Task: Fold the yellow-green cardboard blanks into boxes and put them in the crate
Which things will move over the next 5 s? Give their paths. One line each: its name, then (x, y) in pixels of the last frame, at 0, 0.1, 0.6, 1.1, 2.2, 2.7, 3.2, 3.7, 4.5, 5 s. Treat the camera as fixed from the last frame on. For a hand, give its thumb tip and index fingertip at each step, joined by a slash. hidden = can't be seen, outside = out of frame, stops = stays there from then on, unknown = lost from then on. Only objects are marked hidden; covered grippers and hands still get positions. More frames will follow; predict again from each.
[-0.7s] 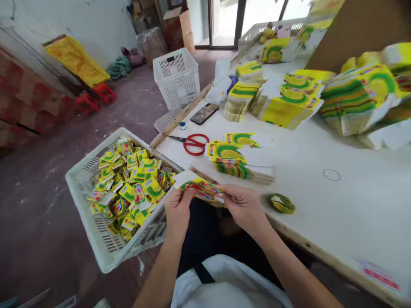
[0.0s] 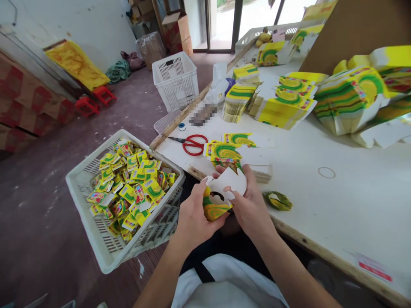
yellow-green cardboard box: (220, 197) (220, 196) (202, 195) (210, 202) (214, 194) (209, 194) (158, 182) stops
yellow-green cardboard box: (224, 152) (224, 152) (224, 152) (224, 152) (224, 152) (224, 152) (224, 153) (189, 192) (205, 185) (218, 199)
left hand: (222, 210)/(210, 180) (222, 210)/(211, 181) (216, 202)/(213, 184) (212, 215)/(207, 183) (216, 207)/(209, 182) (211, 201)/(203, 183) (183, 186)/(165, 173) (186, 185)/(196, 180) (194, 196)/(174, 168) (222, 212)/(210, 180)
right hand: (225, 182)/(239, 161) (220, 183)/(238, 162) (211, 206)/(199, 194) (225, 206)/(211, 206) (219, 203)/(217, 175) (220, 191)/(208, 182) (240, 162)/(235, 152) (209, 208)/(208, 193) (229, 189)/(215, 193) (218, 195)/(201, 187)

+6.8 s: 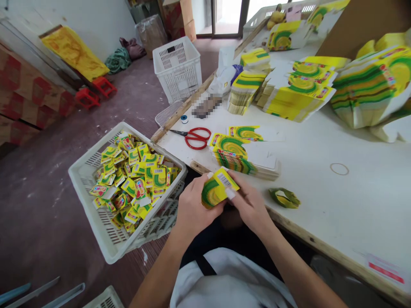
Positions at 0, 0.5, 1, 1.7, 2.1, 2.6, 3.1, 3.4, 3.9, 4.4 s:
yellow-green cardboard box: (218, 188) (215, 193) (156, 178) stops
yellow-green cardboard box: (231, 145) (231, 145) (228, 146) (193, 187) (207, 186) (218, 195) (214, 195) (216, 194) (213, 193) (213, 191)
left hand: (222, 199)/(216, 176) (218, 201)/(212, 181) (188, 180)/(173, 167) (187, 182)/(193, 182) (180, 182)/(193, 179) (226, 210)/(214, 184) (223, 206)/(213, 184) (217, 202)/(206, 179) (215, 205)/(211, 180) (214, 203)/(210, 179)
right hand: (224, 187)/(219, 170) (221, 178)/(212, 179) (242, 157)/(239, 142) (204, 206)/(202, 189) (235, 186)/(220, 184) (226, 187)/(244, 153) (211, 197)/(203, 173) (224, 192)/(206, 179) (223, 198)/(207, 189) (220, 198)/(209, 187)

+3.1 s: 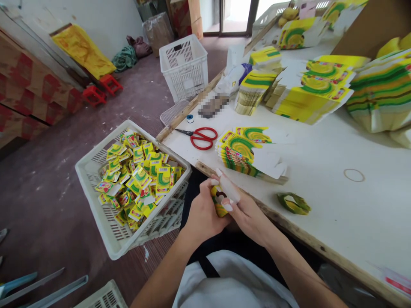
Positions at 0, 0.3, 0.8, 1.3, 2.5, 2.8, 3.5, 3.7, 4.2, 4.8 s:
yellow-green cardboard box: (222, 198) (223, 196) (220, 194) (220, 192) (155, 176) stops
yellow-green cardboard box: (240, 145) (240, 145) (240, 145) (240, 145) (238, 145) (237, 144) (201, 181) (210, 187) (219, 186) (223, 193)
left hand: (229, 208)/(220, 186) (222, 204)/(213, 180) (221, 207)/(217, 181) (220, 205)/(217, 180) (206, 185)/(195, 170) (214, 191)/(207, 175) unknown
right hand: (218, 199)/(210, 174) (230, 194)/(213, 180) (230, 201)/(213, 190) (226, 200)/(216, 188) (249, 161)/(248, 146) (249, 162)/(252, 147) (212, 200)/(215, 186) (226, 190)/(221, 185) (232, 193)/(214, 201) (223, 185)/(208, 184)

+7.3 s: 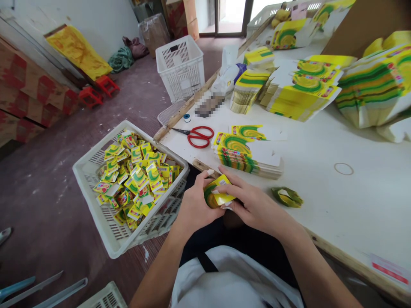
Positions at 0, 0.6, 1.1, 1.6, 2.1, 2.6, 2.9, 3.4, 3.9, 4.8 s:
yellow-green cardboard box: (219, 192) (216, 190) (220, 188) (150, 171) (152, 175) stops
yellow-green cardboard box: (234, 144) (234, 144) (234, 144) (231, 144) (220, 150) (193, 180) (205, 177) (218, 186) (215, 187) (213, 187)
left hand: (220, 206)/(212, 173) (219, 202)/(214, 181) (218, 198)/(216, 179) (175, 176)/(150, 166) (209, 190)/(197, 171) unknown
right hand: (230, 200)/(214, 197) (229, 197)/(216, 192) (222, 194)/(218, 167) (247, 155)/(245, 141) (231, 167)/(239, 150) (209, 196)/(207, 184) (230, 182)/(218, 183) (225, 184)/(232, 155) (213, 193)/(203, 172) (221, 195)/(210, 183)

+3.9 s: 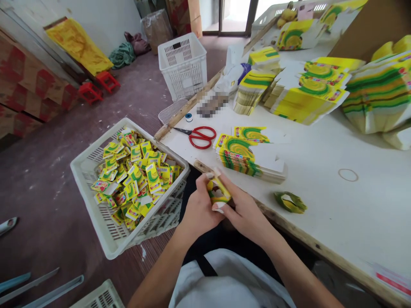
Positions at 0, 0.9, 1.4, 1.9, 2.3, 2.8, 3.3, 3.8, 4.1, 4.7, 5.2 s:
yellow-green cardboard box: (218, 191) (215, 190) (211, 188) (156, 165) (150, 174) stops
yellow-green cardboard box: (237, 146) (237, 146) (237, 146) (237, 146) (231, 146) (186, 187) (206, 190) (207, 184) (203, 184) (229, 198) (217, 197)
left hand: (223, 204)/(216, 180) (215, 202)/(210, 181) (215, 201)/(208, 179) (178, 177)/(144, 163) (208, 191)/(196, 173) (170, 182)/(189, 181) (201, 192)/(203, 184) (202, 184)/(203, 183) (181, 191)/(167, 163) (235, 215)/(223, 180) (224, 205)/(214, 180)
right hand: (215, 197)/(205, 175) (222, 198)/(211, 185) (222, 196)/(215, 185) (247, 159)/(248, 146) (247, 162)/(251, 147) (198, 211)/(197, 188) (217, 194)/(218, 194) (219, 191)/(210, 186) (232, 187)/(213, 185) (220, 188)/(217, 169) (222, 199)/(203, 185)

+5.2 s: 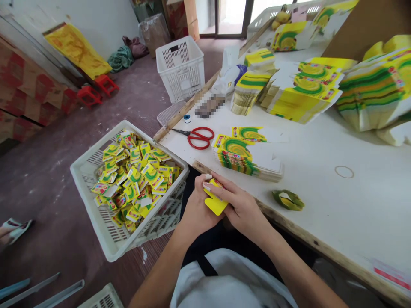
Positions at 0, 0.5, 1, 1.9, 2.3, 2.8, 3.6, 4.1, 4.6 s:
yellow-green cardboard box: (216, 196) (214, 192) (163, 165) (151, 172) stops
yellow-green cardboard box: (234, 146) (234, 146) (234, 146) (181, 189) (204, 188) (217, 193) (221, 195) (217, 198) (215, 194)
left hand: (224, 204)/(214, 179) (216, 205)/(209, 183) (181, 177)/(151, 164) (179, 180)/(193, 182) (203, 186)/(205, 183) (221, 206)/(213, 182) (222, 207)/(211, 179) (218, 214)/(219, 188) (211, 205)/(209, 181)
right hand: (222, 199)/(202, 185) (229, 197)/(216, 193) (240, 169)/(243, 149) (195, 215)/(197, 196) (219, 192)/(213, 191) (223, 197)/(216, 184) (226, 194)/(211, 179) (228, 204)/(208, 196) (223, 204)/(212, 182)

